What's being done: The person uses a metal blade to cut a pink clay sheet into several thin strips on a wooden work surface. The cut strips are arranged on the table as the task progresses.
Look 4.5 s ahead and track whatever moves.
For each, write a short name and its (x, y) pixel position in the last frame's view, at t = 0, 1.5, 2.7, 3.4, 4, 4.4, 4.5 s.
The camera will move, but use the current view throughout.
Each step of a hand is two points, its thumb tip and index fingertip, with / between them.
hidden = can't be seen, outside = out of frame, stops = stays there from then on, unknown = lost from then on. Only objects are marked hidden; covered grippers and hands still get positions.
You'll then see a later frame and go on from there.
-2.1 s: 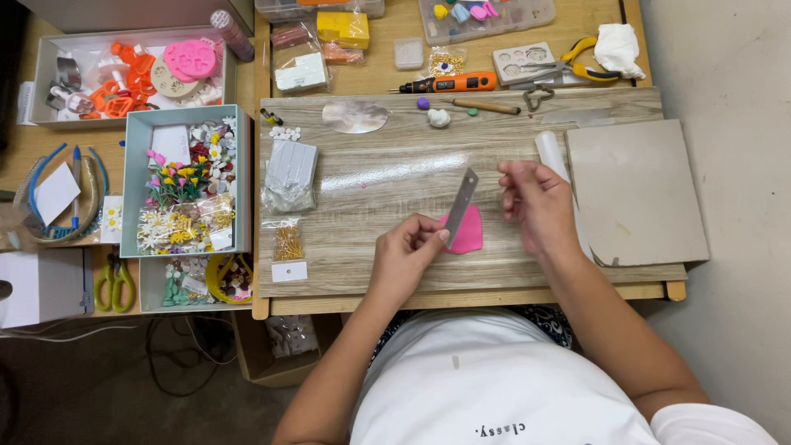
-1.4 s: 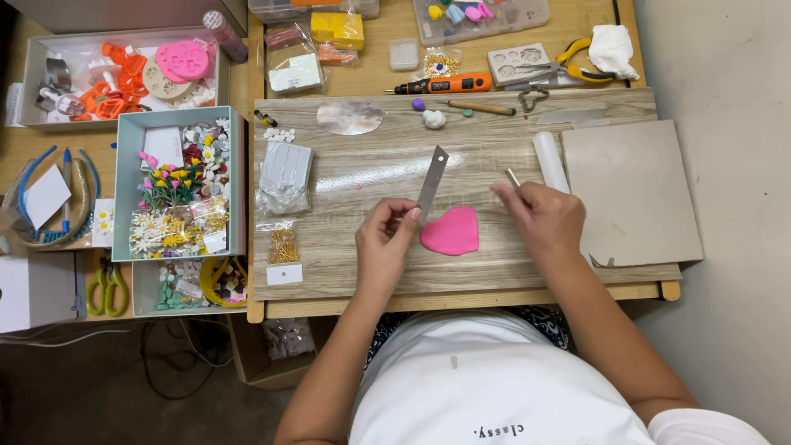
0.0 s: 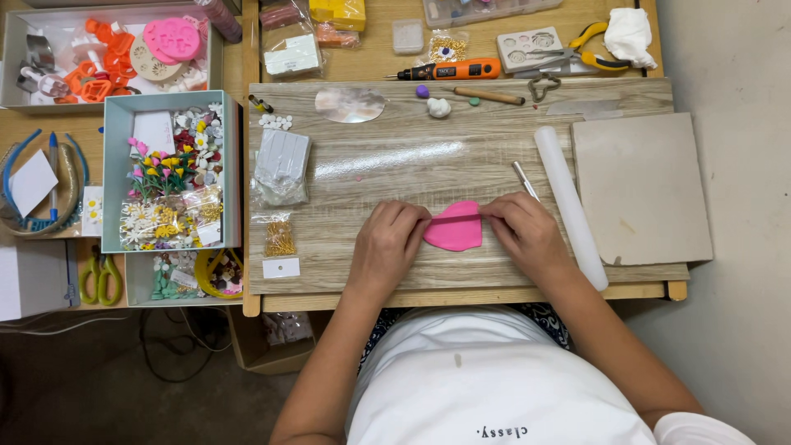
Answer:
long metal blade: (457, 218) (452, 217) (467, 180) (457, 202) (486, 198) (481, 201) (481, 202)
wide curved pink clay offcut: hidden (459, 207) (437, 205) (428, 184) stops
left hand: (428, 223)/(426, 220) (421, 222)/(420, 224) (430, 207)/(427, 199) (405, 207)/(416, 198) (464, 267)/(470, 232) (483, 292)/(490, 241) (480, 296)/(482, 239)
right hand: (487, 215)/(481, 213) (486, 216)/(483, 218) (488, 193)/(492, 189) (494, 213)/(494, 211) (505, 216)/(511, 214) stops

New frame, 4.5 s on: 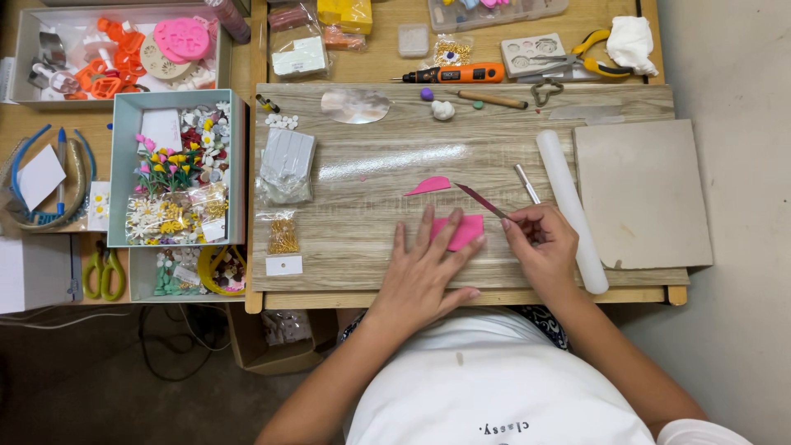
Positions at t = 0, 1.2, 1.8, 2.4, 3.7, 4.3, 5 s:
long metal blade: (484, 203) (458, 245) (458, 244) (458, 244) (482, 198) (480, 203) (482, 211)
narrow tapered pink clay offcut: hidden hidden (460, 249) (460, 249) (438, 205) (423, 170) (421, 170)
left hand: (482, 296)/(486, 239) (429, 246)/(426, 246) (428, 247)/(421, 249) (424, 251)/(431, 248) (438, 205)/(431, 203) (416, 174)/(410, 172) (462, 195)/(461, 179)
right hand: (505, 220)/(512, 217) (491, 243)/(493, 242) (492, 241)/(495, 244) (495, 247)/(494, 245) (502, 219)/(506, 212) (502, 221)/(507, 216) (502, 237)/(511, 235)

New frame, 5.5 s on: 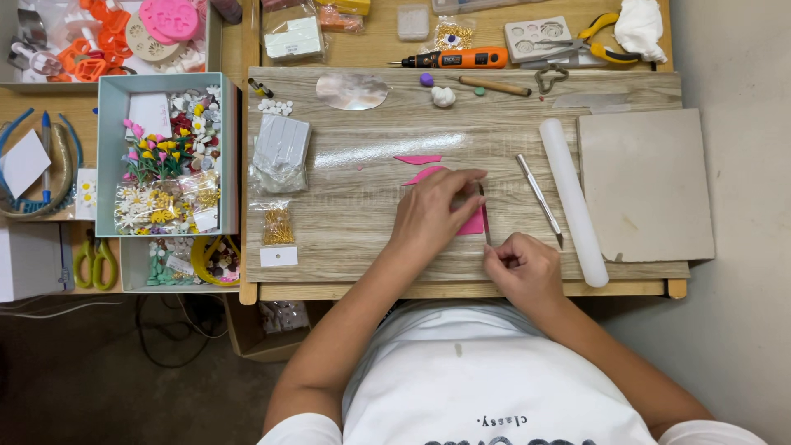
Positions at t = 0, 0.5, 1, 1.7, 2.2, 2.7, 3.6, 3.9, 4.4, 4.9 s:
long metal blade: (484, 216) (482, 219) (482, 219) (484, 220) (493, 213) (477, 198) (457, 221) (437, 228) stops
left hand: (479, 203)/(481, 174) (481, 202)/(484, 186) (482, 203)/(483, 183) (480, 205)/(478, 188) (482, 196)/(481, 177) (461, 194)/(466, 188) (391, 175)/(371, 197) (423, 206)/(433, 197) (417, 207)/(435, 201) (434, 211)/(433, 200)
right hand: (486, 248)/(499, 259) (481, 248)/(495, 263) (480, 247)/(496, 264) (482, 250)/(499, 265) (490, 246)/(502, 261) (489, 230)/(492, 238) (462, 255)/(477, 268) (438, 256)/(456, 270) stops

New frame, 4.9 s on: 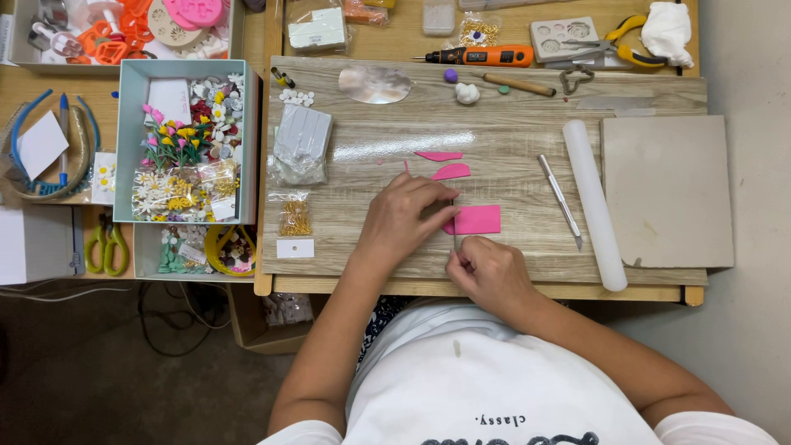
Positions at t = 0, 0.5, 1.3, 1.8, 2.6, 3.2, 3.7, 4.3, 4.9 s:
long metal blade: (455, 226) (454, 227) (453, 222) (499, 194) (518, 183) (487, 216) (479, 210) stops
half-round pink clay offcut: (449, 225) (449, 225) (449, 225) (429, 219) (397, 187) stops
left hand: (456, 208)/(455, 198) (455, 209)/(451, 200) (452, 204)/(452, 182) (438, 228)/(421, 201) (393, 193)/(387, 193) (463, 217)/(461, 194) (448, 214)/(448, 212) stops
right hand: (451, 253)/(470, 269) (450, 252)/(468, 268) (452, 255)/(469, 266) (500, 228)/(506, 242) (525, 214)/(532, 222) (518, 213)/(517, 210) (516, 209)/(511, 206) stops

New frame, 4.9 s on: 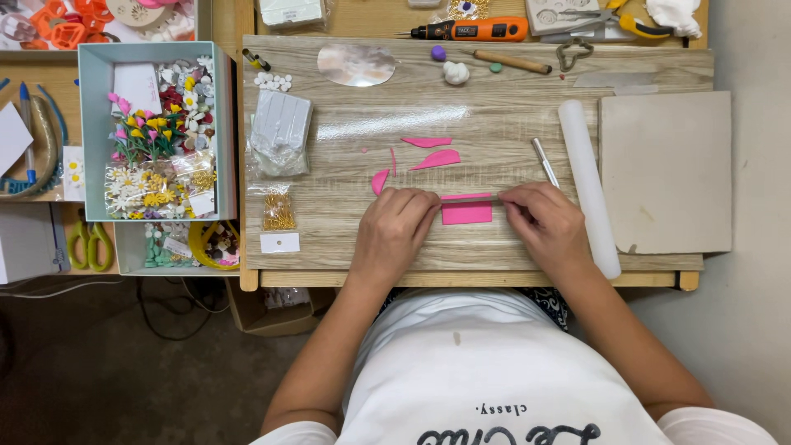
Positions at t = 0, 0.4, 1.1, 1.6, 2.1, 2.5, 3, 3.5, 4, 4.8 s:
long metal blade: (470, 200) (470, 196) (470, 223) stops
left hand: (435, 206)/(436, 204) (435, 202)/(437, 200) (437, 225)/(434, 223) stops
right hand: (505, 199)/(501, 200) (506, 196)/(505, 200) (503, 217)/(508, 220) stops

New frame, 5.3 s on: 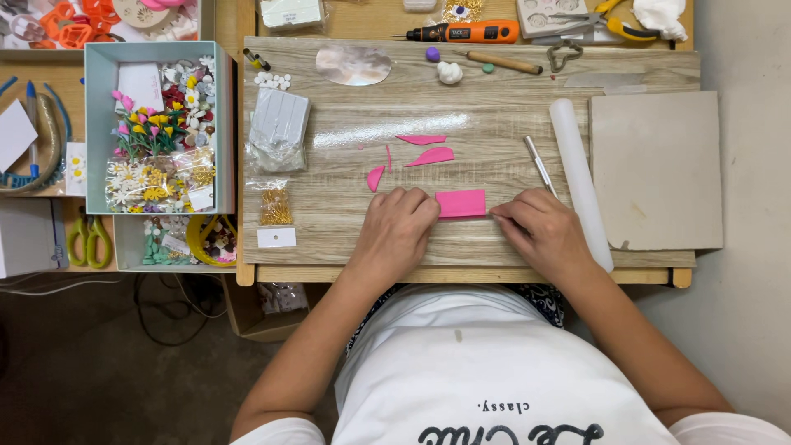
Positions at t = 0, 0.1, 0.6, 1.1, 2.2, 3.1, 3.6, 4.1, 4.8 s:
long metal blade: (463, 216) (463, 216) (466, 225) (466, 198) (466, 200) (521, 157) (524, 158) (504, 170) (463, 216)
long thin pink clay strip: hidden hidden (463, 230) hidden (455, 202) (461, 154) (472, 139) stops
left hand: (430, 222)/(430, 220) (429, 223)/(429, 221) (434, 228)/(429, 224) (440, 214)/(440, 191) (439, 207)/(440, 203) (454, 151)/(453, 145) (459, 158)/(459, 156) (451, 171)/(450, 149) (429, 220)/(427, 217)
right hand: (498, 217)/(499, 215) (498, 216)/(498, 215) (500, 224)/(501, 223) (502, 213)/(500, 217) (502, 211)/(500, 213) (541, 187)/(542, 188) (546, 188)/(547, 189) (533, 187)/(535, 187) (498, 215)/(495, 212)

